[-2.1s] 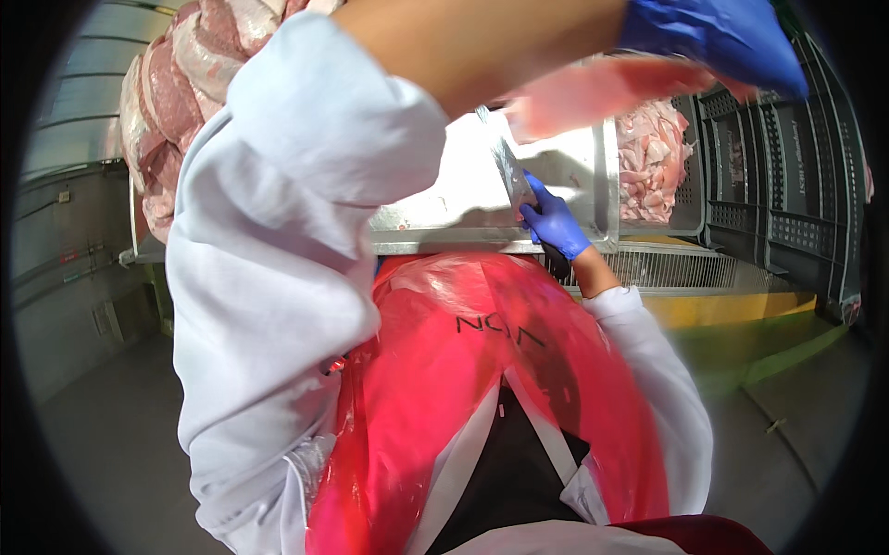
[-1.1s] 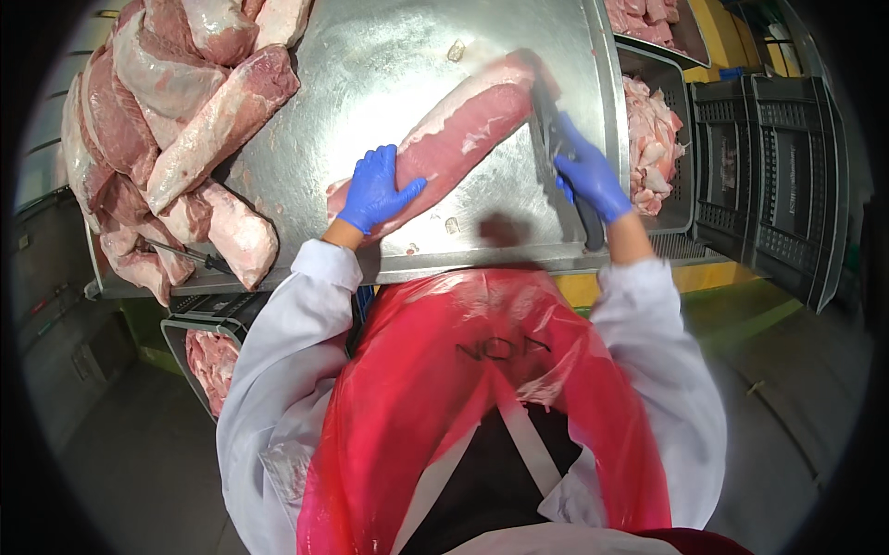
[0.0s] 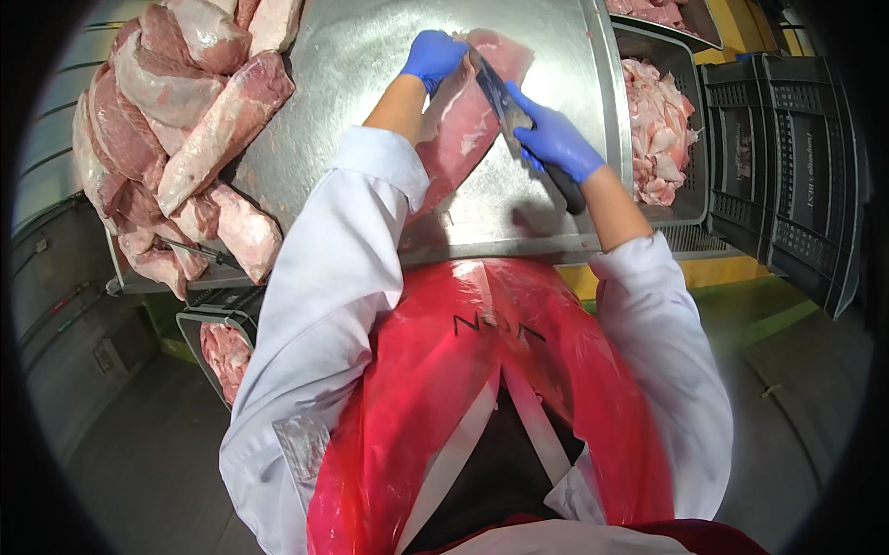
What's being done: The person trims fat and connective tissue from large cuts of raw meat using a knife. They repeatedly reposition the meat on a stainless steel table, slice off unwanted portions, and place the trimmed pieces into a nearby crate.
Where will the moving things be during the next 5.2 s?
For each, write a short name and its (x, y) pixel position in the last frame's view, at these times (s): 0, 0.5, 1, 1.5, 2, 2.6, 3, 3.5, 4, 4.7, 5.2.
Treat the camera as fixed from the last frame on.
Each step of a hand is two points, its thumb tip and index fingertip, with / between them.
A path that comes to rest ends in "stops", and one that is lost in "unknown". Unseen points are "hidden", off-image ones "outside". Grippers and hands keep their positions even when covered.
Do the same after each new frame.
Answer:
black-handled knife: (517, 122) (491, 119) (478, 179) (437, 149) (456, 128) (440, 147) (516, 186) (415, 156) (479, 171) (417, 237) (387, 280)
long lean pork loin: (461, 125) (454, 141) (438, 144) (414, 151) (409, 149) (418, 141) (438, 138) (445, 121) (468, 136) (460, 135) (423, 154)
pale fat strip: hidden (460, 69) (422, 86) (396, 96) (341, 121) (320, 127) (320, 127) (320, 127) (320, 127) (320, 127) (330, 209)
left hand: (469, 44)/(461, 54) (472, 35)/(467, 40) (440, 13)/(440, 24) outside/(398, 13) (304, 90)/(297, 92) (356, 206)/(354, 208) (406, 154)/(387, 147) (392, 110)/(387, 115) (402, 139)/(404, 135) (366, 152)/(370, 149) (293, 198)/(301, 187)
right hand: (514, 118)/(504, 75) (483, 114)/(480, 75) (475, 173)/(474, 128) (435, 154)/(437, 108) (459, 147)/(461, 101) (441, 158)/(437, 116) (522, 212)/(521, 154) (416, 163)/(414, 121) (470, 194)/(490, 141) (418, 235)/(411, 193) (408, 293)/(376, 256)

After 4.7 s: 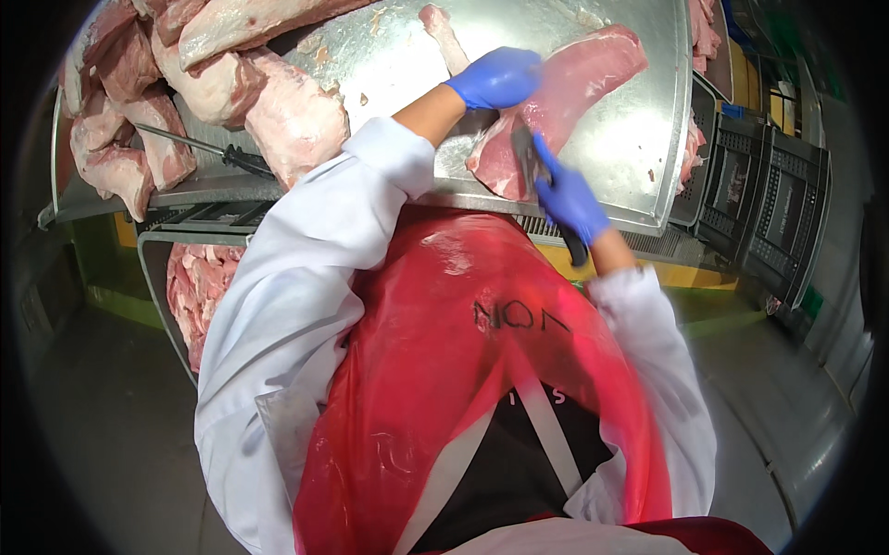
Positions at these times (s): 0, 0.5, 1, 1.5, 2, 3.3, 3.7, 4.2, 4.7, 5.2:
black-handled knife: (536, 178) (510, 214) (615, 206) (653, 141) (631, 105) (543, 120) (566, 118) (589, 54) (576, 51) (601, 228)
long lean pork loin: (553, 100) (551, 105) (594, 60) (551, 83) (572, 85) (548, 95) (548, 95) (551, 100) (570, 90) (578, 89)
pale fat strip: (446, 39) (503, 118) (753, 193) hidden hidden hidden hidden hidden hidden hidden
thin meat strip: hidden hidden hidden hidden (639, 41) (696, 84) (162, 337) hidden hidden hidden
left hand: (543, 80)/(535, 79) (614, 95)/(612, 89) (739, 165)/(759, 148) (608, 36)/(608, 34) (638, 41)/(636, 40) (728, 57)/(732, 45) (120, 477)/(95, 470) (455, 160)/(412, 120) (522, 140)/(505, 108) (526, 75)/(507, 63)
right hand: (543, 176)/(538, 135) (532, 231)/(502, 185) (609, 171)/(615, 137) (649, 154)/(665, 131) (635, 102)/(644, 74) (553, 134)/(541, 87) (575, 126)/(564, 81) (586, 67)/(598, 36) (579, 62)/(583, 25) (610, 252)/(615, 201)

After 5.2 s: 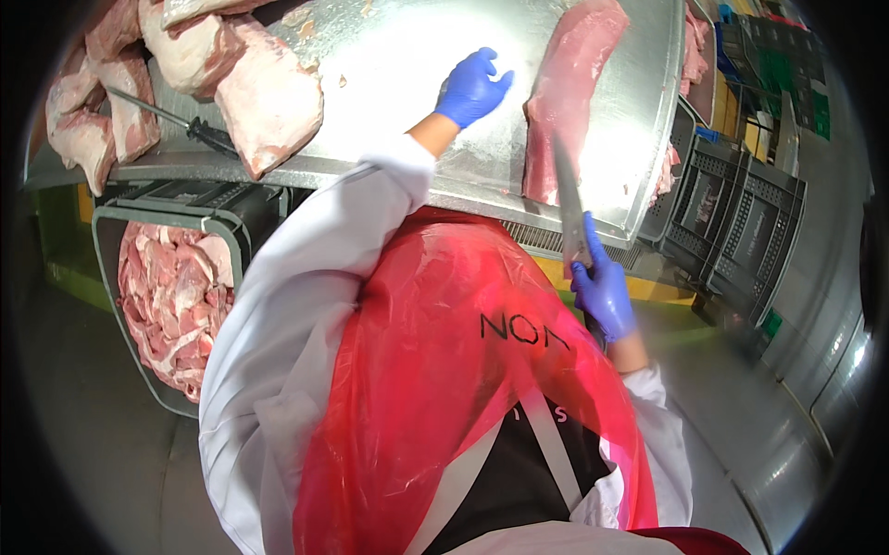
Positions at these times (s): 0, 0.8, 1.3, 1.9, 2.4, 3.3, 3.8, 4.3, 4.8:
black-handled knife: (574, 236) (531, 195) (565, 113) (554, 81) (561, 176) (621, 209) (612, 163) (606, 167) (614, 201)
half pork loin: hidden hidden hidden hidden (451, 67) (586, 54) hidden hidden hidden
fat-covered pork loin: (208, 7) (208, 7) (208, 7) (208, 7) (208, 7) (208, 7) outside (314, 30) (512, 27)
small meat scrap: hidden (508, 78) (141, 201) hidden hidden hidden hidden hidden hidden
left hand: (513, 75)/(494, 61) (509, 62)/(509, 69) (132, 210)/(128, 203) (517, 116)/(506, 60) (480, 44)/(462, 43) (607, 38)/(594, 37) outside (440, 35)/outside (553, 52)/outside
right hand: (581, 260)/(591, 210) (540, 223)/(551, 177) (552, 132)/(580, 103) (564, 103)/(560, 65) (576, 202)/(573, 166) (615, 227)/(634, 201) (612, 203)/(626, 172) (600, 199)/(619, 168) (606, 219)/(630, 198)

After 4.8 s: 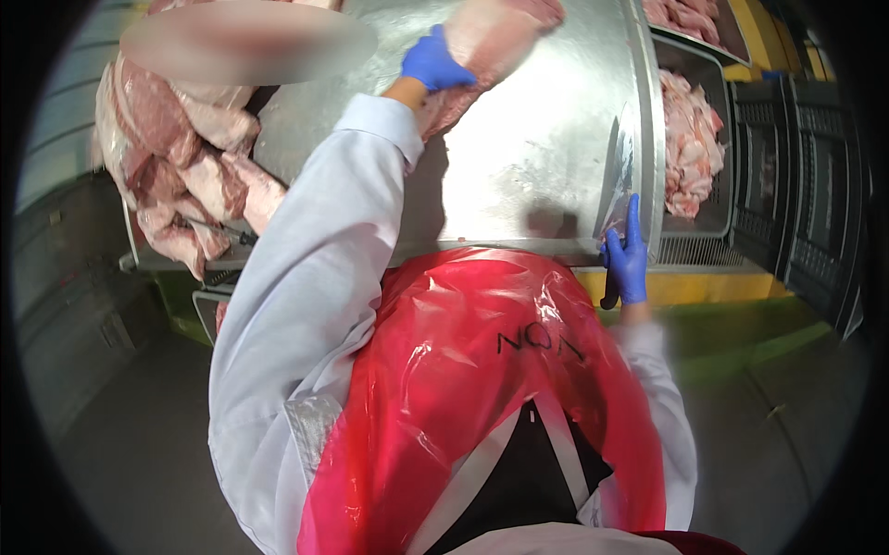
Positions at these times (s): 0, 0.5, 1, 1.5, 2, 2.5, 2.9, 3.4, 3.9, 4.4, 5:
black-handled knife: (615, 208) (643, 223) (558, 72) (550, 77) (549, 77) (535, 145) (548, 257) (631, 218) (592, 145) (495, 216) (439, 207)
fat-covered pork loin: (475, 55) (419, 71) (480, 85) (500, 89) (495, 104) (500, 128) (506, 126) (452, 97) (462, 109) (440, 124) (441, 110)
long thick meat strip: hidden hidden hidden hidden hidden hidden hidden (462, 116) (437, 98) (413, 157) (179, 340)
left hand: (469, 79)/(440, 31) (442, 58)/(441, 56) (509, 28)/outside (524, 20)/outside (510, 62)/(489, 20) (514, 67)/(493, 33) (520, 46)/(481, 15) (423, 62)/(418, 59) (411, 117)/(416, 106) (400, 102)/(402, 93) (173, 419)/(160, 394)
right hand: (610, 233)/(636, 198) (629, 260)/(653, 230) (549, 20)/(558, 5) (536, 43)/(539, 24) (547, 86)/(549, 50) (526, 158)/(544, 114) (560, 295)/(572, 245) (628, 242)/(647, 199) (584, 144)/(589, 95) (490, 204)/(465, 168) (462, 211)/(430, 171)

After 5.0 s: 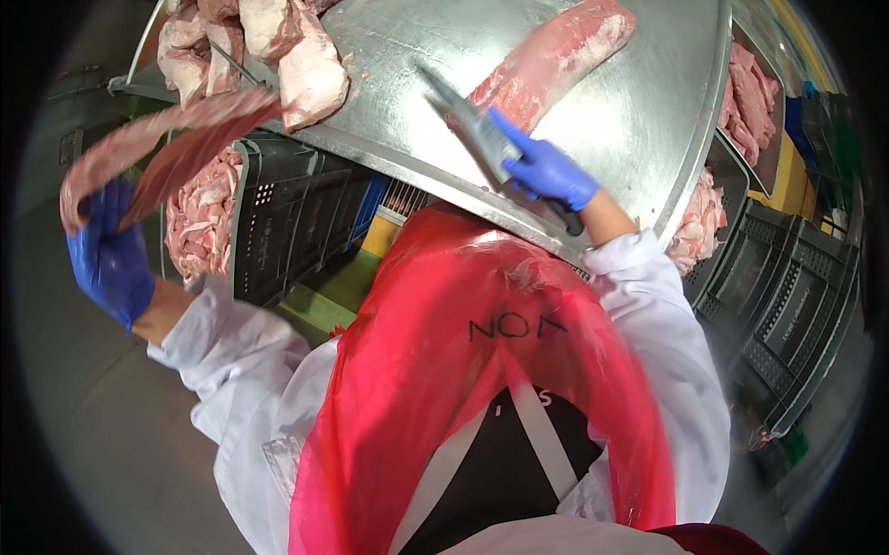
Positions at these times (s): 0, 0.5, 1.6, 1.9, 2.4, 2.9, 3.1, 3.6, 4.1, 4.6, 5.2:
black-handled knife: (493, 146) (598, 11) (570, 127) (570, 209) (552, 107) (564, 205) (559, 195) (486, 171) (464, 109) (554, 36) (628, 57)
fat-covered pork loin: (549, 69) (534, 84) (560, 84) (560, 84) (567, 96) (558, 103) (566, 107) (549, 96) (543, 73) (531, 81) (533, 77)
small meat scrap: hidden hidden hidden hidden hidden hidden hidden (443, 165) (443, 165) (145, 192) hidden
left hand: (89, 225)/(92, 185) (298, 189)/(282, 168) (496, 103)/(488, 102) (496, 80)/(490, 82) (530, 100)/(525, 108) (525, 98)/(528, 98) (527, 110)/(531, 106) (326, 141)/(317, 152) (439, 128)/(427, 118) (161, 192)/(150, 188) (466, 96)/(483, 68)
right hand: (514, 159)/(503, 112) (591, 2)/outside (575, 139)/(579, 101) (580, 233)/(584, 181) (557, 123)/(568, 87) (569, 203)/(563, 160) (560, 195)/(552, 152) (497, 178)/(485, 139) (467, 114)/(462, 77) (560, 52)/(553, 18) (619, 57)/(633, 35)

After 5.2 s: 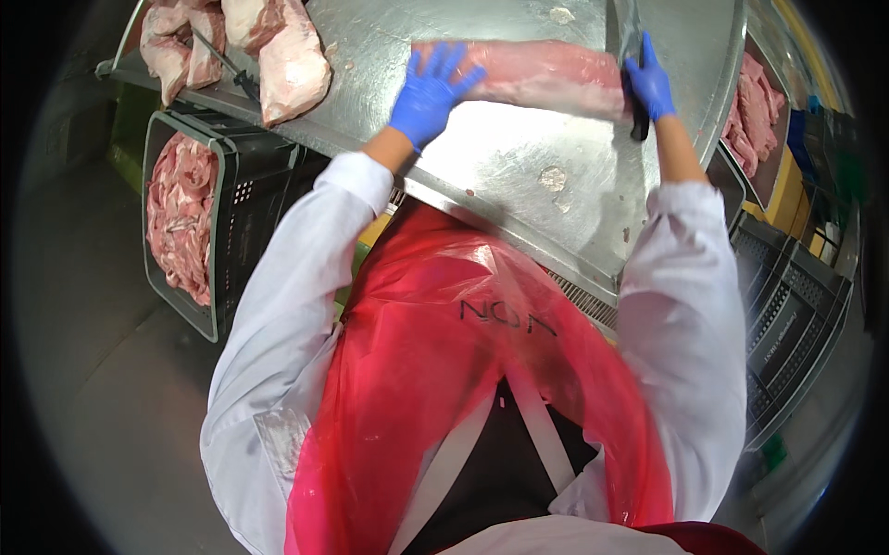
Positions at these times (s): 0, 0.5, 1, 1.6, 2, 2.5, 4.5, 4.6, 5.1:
black-handled knife: (632, 58) (570, 20) (584, 35) (578, 46) (585, 144) (624, 128) (571, 174) (572, 263) (557, 114)
fat-covered pork loin: (528, 75) (543, 83) (538, 75) (538, 75) (538, 75) (543, 81) (541, 88) (541, 88) (539, 99)
pink fatty strip: hidden hidden hidden hidden hidden hidden (496, 39) (487, 52) (467, 63)
left hand: (454, 92)/(474, 63) (528, 158)/(512, 107) (460, 123)/(438, 87) (422, 92)/(401, 59) (436, 60)/(418, 42) (529, 27)/(518, 38) outside (448, 3)/(447, 11) (524, 119)/(509, 116)
right hand: (622, 58)/(639, 34) (564, 18)/outside (584, 38)/(570, 6) (587, 64)/(573, 27) (587, 161)/(588, 112) (617, 156)/(646, 110) (580, 195)/(575, 147) (590, 290)/(583, 238) (559, 139)/(567, 90)

